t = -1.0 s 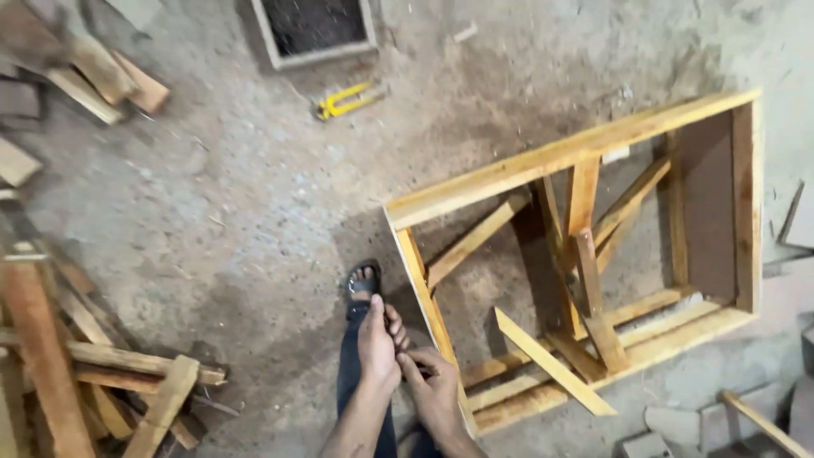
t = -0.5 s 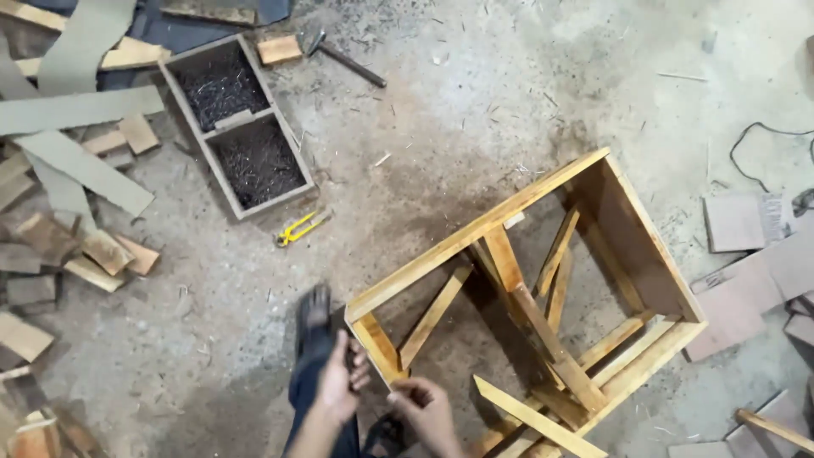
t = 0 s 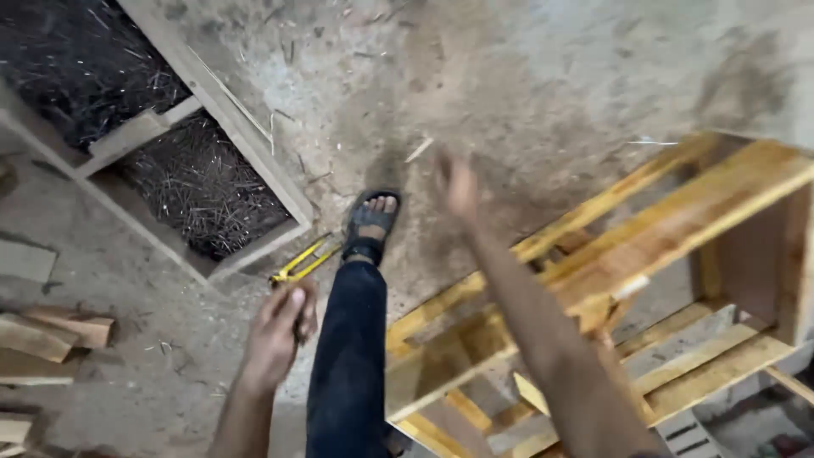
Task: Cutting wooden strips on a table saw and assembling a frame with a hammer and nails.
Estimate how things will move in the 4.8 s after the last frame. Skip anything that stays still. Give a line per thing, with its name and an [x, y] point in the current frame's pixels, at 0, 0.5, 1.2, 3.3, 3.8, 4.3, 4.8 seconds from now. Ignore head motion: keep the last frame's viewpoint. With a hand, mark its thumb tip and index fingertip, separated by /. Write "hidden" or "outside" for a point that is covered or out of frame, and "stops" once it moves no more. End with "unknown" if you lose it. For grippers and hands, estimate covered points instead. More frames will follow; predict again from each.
hammer: [380, 213] [358, 79] outside hidden outside [542, 437] [536, 418]
yellow wooden strip with angled ends: [532, 393] [532, 393] [532, 393] [502, 423] outside [451, 350] [449, 353]
tan wooden strip with angled ends: [468, 410] [468, 410] [468, 410] [467, 362] [523, 350] stops
handful of nails: [300, 324] [270, 339] outside hidden hidden hidden hidden
left hand: [297, 289]/[311, 288] [260, 315]/[277, 321] outside [484, 356]/[476, 349] outside [496, 374]/[481, 367] [503, 359]/[487, 360]
right hand: [441, 168]/[442, 149] [364, 121]/[373, 117] outside [543, 452]/[546, 454] outside [515, 442]/[527, 439] [451, 441]/[452, 423]

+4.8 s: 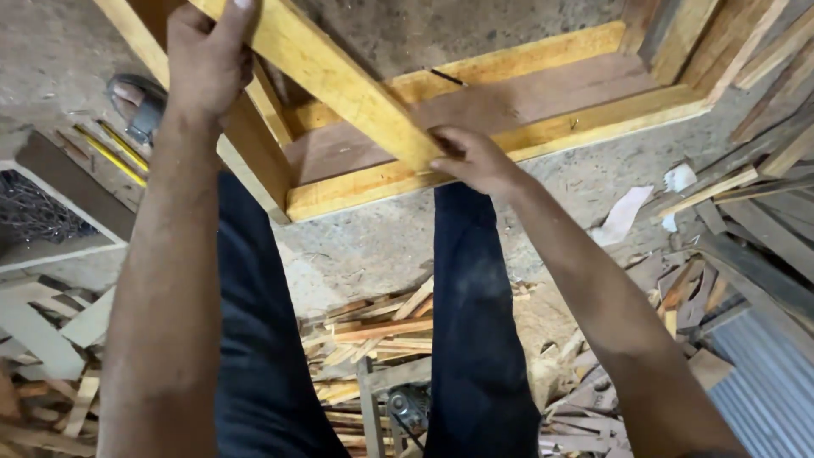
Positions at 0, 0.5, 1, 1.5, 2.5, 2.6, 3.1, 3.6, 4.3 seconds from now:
yellow wooden strip with angled ends: [318, 64] [314, 97] [285, 95] [308, 115] [289, 67] [289, 76] [236, 27] [253, 63] [226, 37]
left hand: outside/[245, 39] [229, 34]/[231, 78] [243, 49]/[269, 73] [237, 58]/[259, 86] [313, 46]/[317, 55] [304, 43]/[316, 47] [274, 55]/[286, 66] [265, 97]/[279, 106] [222, 90]/[239, 104]
right hand: [432, 163]/[427, 135] [433, 177]/[422, 143] [436, 177]/[428, 145] [436, 177]/[424, 153] unknown

